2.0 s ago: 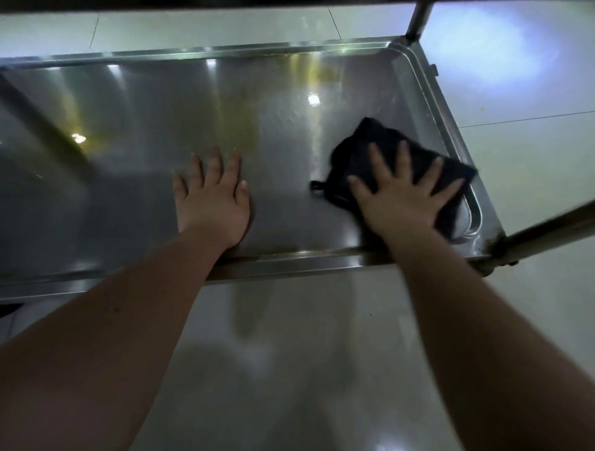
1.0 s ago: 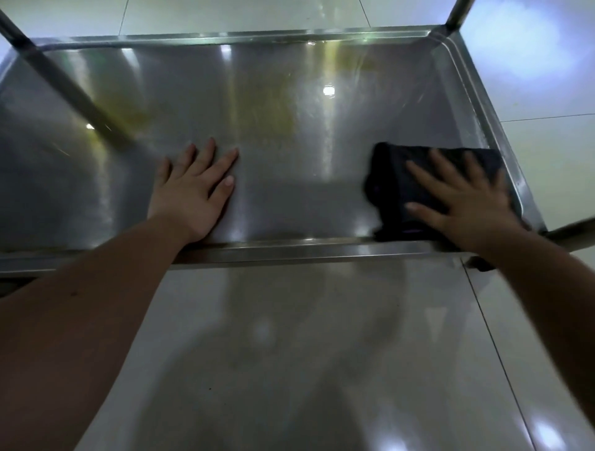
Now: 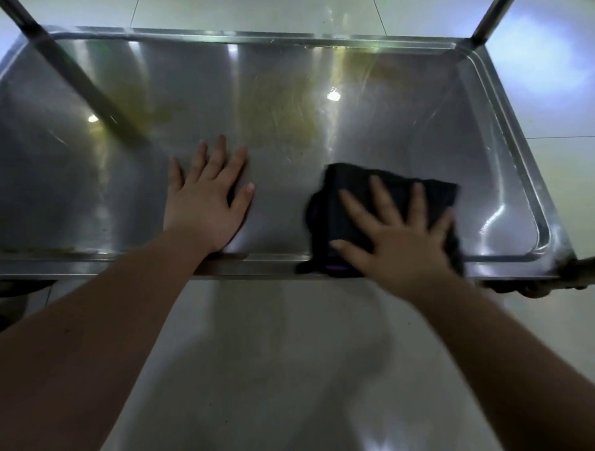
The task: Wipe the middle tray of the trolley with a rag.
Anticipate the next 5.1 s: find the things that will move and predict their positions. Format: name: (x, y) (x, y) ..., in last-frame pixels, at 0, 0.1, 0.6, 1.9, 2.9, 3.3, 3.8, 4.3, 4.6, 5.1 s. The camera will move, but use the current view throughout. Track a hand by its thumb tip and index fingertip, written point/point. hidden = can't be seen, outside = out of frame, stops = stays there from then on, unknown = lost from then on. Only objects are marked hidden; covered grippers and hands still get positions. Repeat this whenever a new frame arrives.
dark folded rag: (386, 221) (321, 210) (322, 117) (292, 210) (227, 171) (239, 137) (192, 215) (228, 119) (177, 190) (113, 212)
left hand: (247, 182)/(238, 143) (240, 181)/(222, 140) (238, 179)/(226, 142) (204, 156)/(207, 122) (283, 171)/(268, 127) (290, 139)/(277, 103) (250, 225)/(237, 172) (277, 120)/(265, 87) (219, 198)/(212, 151) (169, 215)/(159, 164)
right hand: (327, 244)/(338, 191) (276, 225)/(283, 174) (280, 135)/(292, 102) (242, 227)/(254, 179) (300, 212)/(311, 170) (305, 207)/(315, 166) (290, 178)/(299, 147) (281, 180)/(290, 147) (280, 182)/(289, 148) (199, 179)/(207, 146)

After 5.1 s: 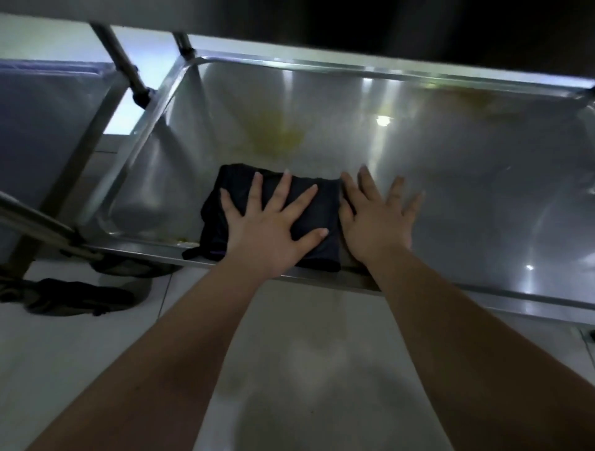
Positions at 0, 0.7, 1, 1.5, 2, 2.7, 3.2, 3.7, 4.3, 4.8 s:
dark folded rag: (271, 218) (283, 138) (250, 215) (255, 207) (232, 209) (167, 227) (198, 144) (181, 224) (237, 148) (197, 207)
left hand: (325, 227)/(313, 180) (329, 147)/(319, 115) (303, 235)/(296, 188) (307, 218)/(296, 173) (285, 212)/(269, 170) (221, 230)/(203, 185) (245, 145)/(234, 114) (232, 235)/(231, 188) (281, 162)/(275, 128) (246, 214)/(239, 171)
right hand: (338, 196)/(345, 167) (340, 192)/(348, 162) (341, 196)/(349, 165) (323, 204)/(326, 172) (306, 219)/(303, 185) (284, 203)/(291, 172) (280, 207)/(288, 173) (280, 206)/(289, 172) (283, 201)/(298, 168) (381, 205)/(389, 177)

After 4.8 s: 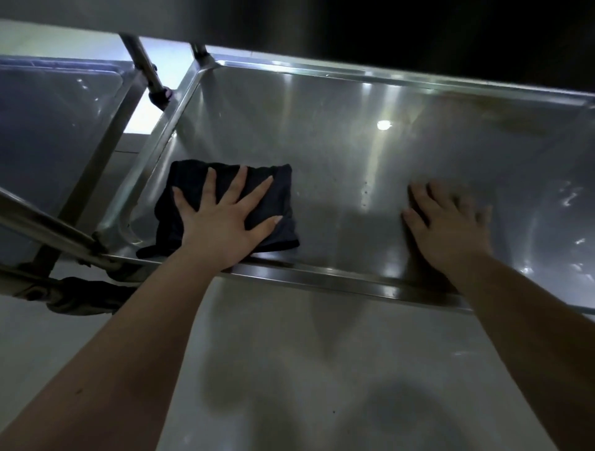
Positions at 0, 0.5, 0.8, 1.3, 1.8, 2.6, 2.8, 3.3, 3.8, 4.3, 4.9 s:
dark folded rag: (226, 207) (250, 158) (344, 164) (235, 174) (345, 235) (569, 263) (567, 262) (458, 206) (588, 225) outside (461, 253)
left hand: (276, 215)/(266, 173) (312, 162)/(290, 126) (405, 178)/(390, 141) (307, 169)/(274, 138) (321, 190)/(322, 156) (309, 204)/(306, 178) (390, 204)/(386, 180) (390, 218)/(379, 193) (395, 224)/(385, 202) (395, 222)/(387, 203) (432, 217)/(438, 197)
right hand: (406, 208)/(412, 180) (410, 213)/(419, 182) (408, 211)/(421, 181) (409, 213)/(419, 183) (390, 188)/(397, 158) (525, 246)/(532, 215) (528, 244)/(533, 210) (417, 192)/(419, 162) (539, 199)/(556, 177) outside (476, 231)/(475, 204)

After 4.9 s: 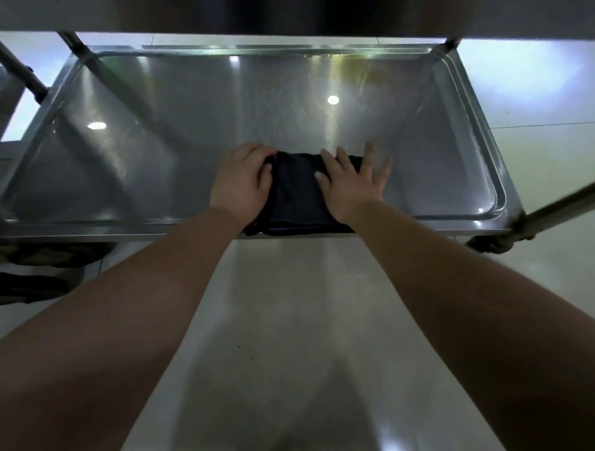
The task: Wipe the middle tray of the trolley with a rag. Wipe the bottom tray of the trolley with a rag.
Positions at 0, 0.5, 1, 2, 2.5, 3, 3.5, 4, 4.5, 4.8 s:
dark folded rag: (309, 192) (319, 204) (353, 223) hidden hidden hidden hidden hidden hidden hidden
left hand: (271, 165)/(278, 148) (295, 182)/(294, 170) (278, 212)/(275, 196) unknown
right hand: (316, 172)/(321, 151) (347, 187)/(345, 171) (502, 261)/(434, 200) unknown

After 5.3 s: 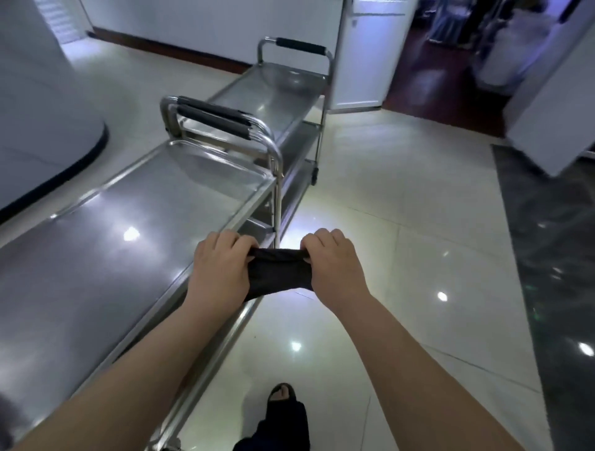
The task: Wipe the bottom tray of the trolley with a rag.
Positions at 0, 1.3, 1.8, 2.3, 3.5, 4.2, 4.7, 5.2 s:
dark folded rag: (278, 272) (270, 254) (249, 261) (245, 258) (224, 247) (238, 253) (231, 260) (210, 284)
left hand: (239, 256)/(248, 252) (252, 265)/(250, 261) (230, 264)/(228, 260) (212, 268)/(201, 264) (209, 267)/(199, 260) (208, 268)/(199, 261) (193, 288)/(185, 280) (222, 270)/(208, 265)
right hand: (324, 268)/(311, 256) (280, 236)/(272, 239) (253, 242)/(246, 241) (240, 261)/(230, 252) (216, 247)/(208, 238) (228, 261)/(219, 251) (217, 270)/(210, 259) (224, 260)/(215, 254)

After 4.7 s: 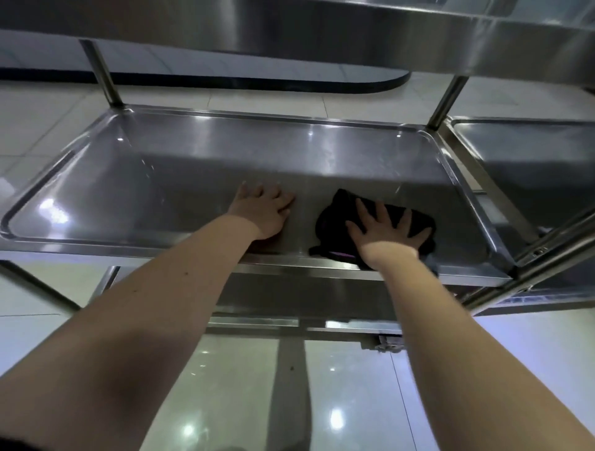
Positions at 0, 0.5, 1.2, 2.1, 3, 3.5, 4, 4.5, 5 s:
dark folded rag: (375, 232) (308, 224) (267, 217) (223, 219) (196, 221) (170, 221) (83, 219) (84, 225) (67, 220)
left hand: (285, 204)/(291, 188) (344, 225)/(336, 200) (304, 220)/(292, 188) (277, 215)/(253, 188) (227, 226)/(212, 193) (215, 217)/(198, 188) (148, 204)/(126, 181) (128, 216)/(110, 191) (110, 211)/(98, 183)
right hand: (339, 221)/(350, 199) (366, 220)/(365, 199) (352, 224)/(354, 201) (349, 225)/(352, 202) (246, 198)/(250, 178) (240, 208)/(247, 187) (236, 209)/(243, 187) (232, 202)/(242, 187) (168, 219)/(178, 192)

